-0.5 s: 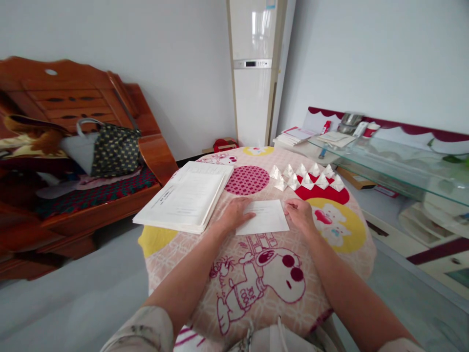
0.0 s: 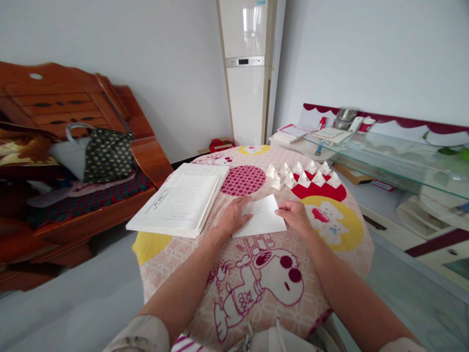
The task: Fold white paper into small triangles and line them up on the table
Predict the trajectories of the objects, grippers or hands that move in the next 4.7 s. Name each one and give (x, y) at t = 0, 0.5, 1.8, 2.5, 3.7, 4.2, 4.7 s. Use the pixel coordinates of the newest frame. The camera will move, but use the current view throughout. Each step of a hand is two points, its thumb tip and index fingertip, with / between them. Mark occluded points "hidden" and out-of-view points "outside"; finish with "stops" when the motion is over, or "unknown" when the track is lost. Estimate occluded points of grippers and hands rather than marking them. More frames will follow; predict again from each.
white paper sheet: (260, 217) (250, 214) (267, 254) (268, 254) (268, 253) (264, 242) (264, 223)
left hand: (250, 214)/(252, 197) (245, 197)/(246, 199) (264, 210)/(262, 212) (267, 209)/(264, 213) (266, 208)/(261, 214) (254, 204)/(248, 210) (247, 193)/(248, 193)
right hand: (277, 210)/(276, 210) (267, 217)/(265, 212) (265, 217)/(272, 222) (267, 214)/(274, 221) (269, 212)/(272, 219) (278, 216)/(282, 217) (286, 198)/(286, 197)

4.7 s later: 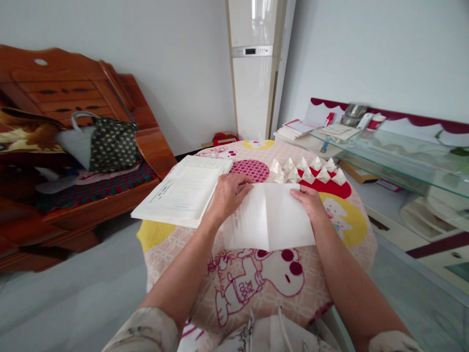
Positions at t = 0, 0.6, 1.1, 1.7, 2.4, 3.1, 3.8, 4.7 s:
white paper sheet: (267, 216) (267, 221) (267, 221) (267, 221) (268, 220) (269, 219) (290, 209) (293, 212)
left hand: (250, 186)/(251, 186) (256, 210)/(256, 198) (255, 210)/(255, 197) unknown
right hand: (289, 193)/(289, 191) (289, 196)/(291, 204) (290, 198)/(291, 200) (292, 198)/(294, 202) (297, 204)/(296, 209) (296, 211)/(301, 216) (303, 202)/(306, 211) (302, 208)/(304, 209)

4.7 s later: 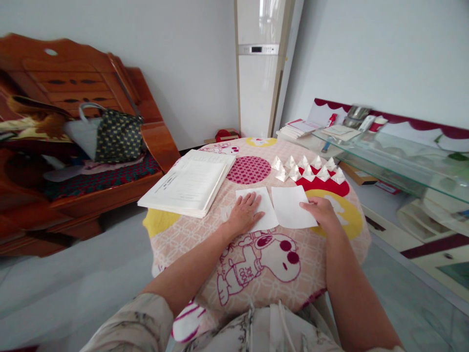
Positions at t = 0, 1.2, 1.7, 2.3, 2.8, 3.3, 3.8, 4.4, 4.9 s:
white paper sheet: (292, 207) (296, 205) (300, 204) (299, 205) (299, 203) (276, 193) (267, 194) (265, 201) (265, 206)
white paper half-sheet with faint writing: hidden (258, 210) (258, 210) (256, 209) (206, 185) stops
right hand: (301, 203)/(302, 205) (305, 208)/(304, 205) (309, 205)/(309, 204) (307, 205)/(308, 204) (307, 205)/(309, 204) (287, 197)/(285, 194) (279, 198)/(275, 197) (278, 203)/(279, 206) (279, 205)/(278, 206)

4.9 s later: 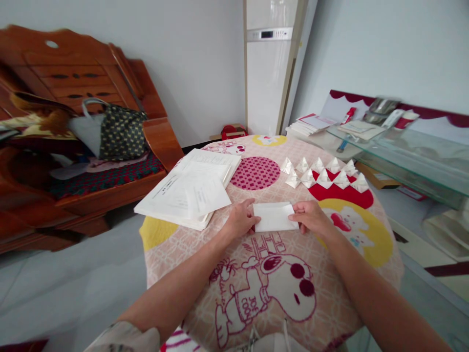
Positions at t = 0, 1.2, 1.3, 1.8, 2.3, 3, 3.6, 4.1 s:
left hand: (257, 218)/(254, 199) (255, 213)/(248, 190) (256, 214)/(248, 190) (256, 213)/(248, 191) (255, 213)/(250, 192) (262, 218)/(275, 218) (265, 231)/(276, 231) (265, 234)/(277, 231)
right hand: (290, 217)/(288, 217) (289, 211)/(286, 212) (289, 211)/(286, 212) (290, 211)/(286, 212) (289, 211)/(286, 212) (289, 211)/(286, 211) (290, 211)/(287, 210) (290, 206)/(287, 207)

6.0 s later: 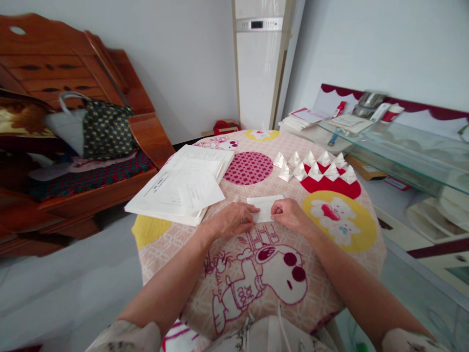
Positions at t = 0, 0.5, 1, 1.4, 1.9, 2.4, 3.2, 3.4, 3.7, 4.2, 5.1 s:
white paper sheet: (265, 208) (266, 208) (264, 202) (265, 207) (264, 207) (263, 212) (265, 197) (266, 194) (266, 211) (264, 208) (263, 207)
left hand: (251, 225)/(250, 231) (255, 224)/(260, 218) (256, 209)/(258, 212) (259, 209)/(262, 208) (251, 200)/(251, 203) (250, 200)/(251, 201) (254, 196)/(251, 197) (252, 196)/(253, 196) (250, 216)/(263, 215) (258, 220)/(262, 224) (252, 206)/(252, 195)
right hand: (275, 217)/(273, 218) (276, 217)/(273, 218) (270, 212)/(269, 216) (270, 209)/(267, 213) (285, 198)/(283, 201) (272, 203)/(270, 209) (278, 196)/(278, 194) (280, 196)/(279, 197) (279, 214)/(270, 214) (274, 216)/(272, 216) (275, 208)/(270, 207)

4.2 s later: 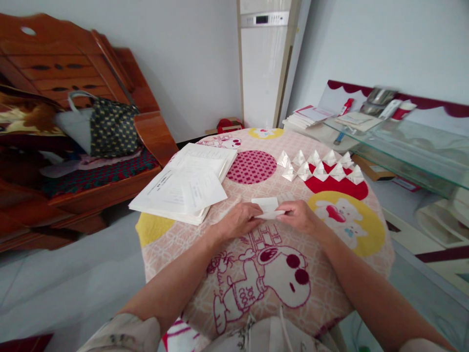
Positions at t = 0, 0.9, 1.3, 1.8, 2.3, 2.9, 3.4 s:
left hand: (261, 220)/(265, 224) (255, 206)/(255, 194) (254, 205)/(252, 192) (254, 206)/(252, 192) (254, 205)/(252, 192) (254, 205)/(252, 192) (252, 204)/(259, 194)
right hand: (278, 216)/(275, 216) (278, 208)/(273, 206) stops

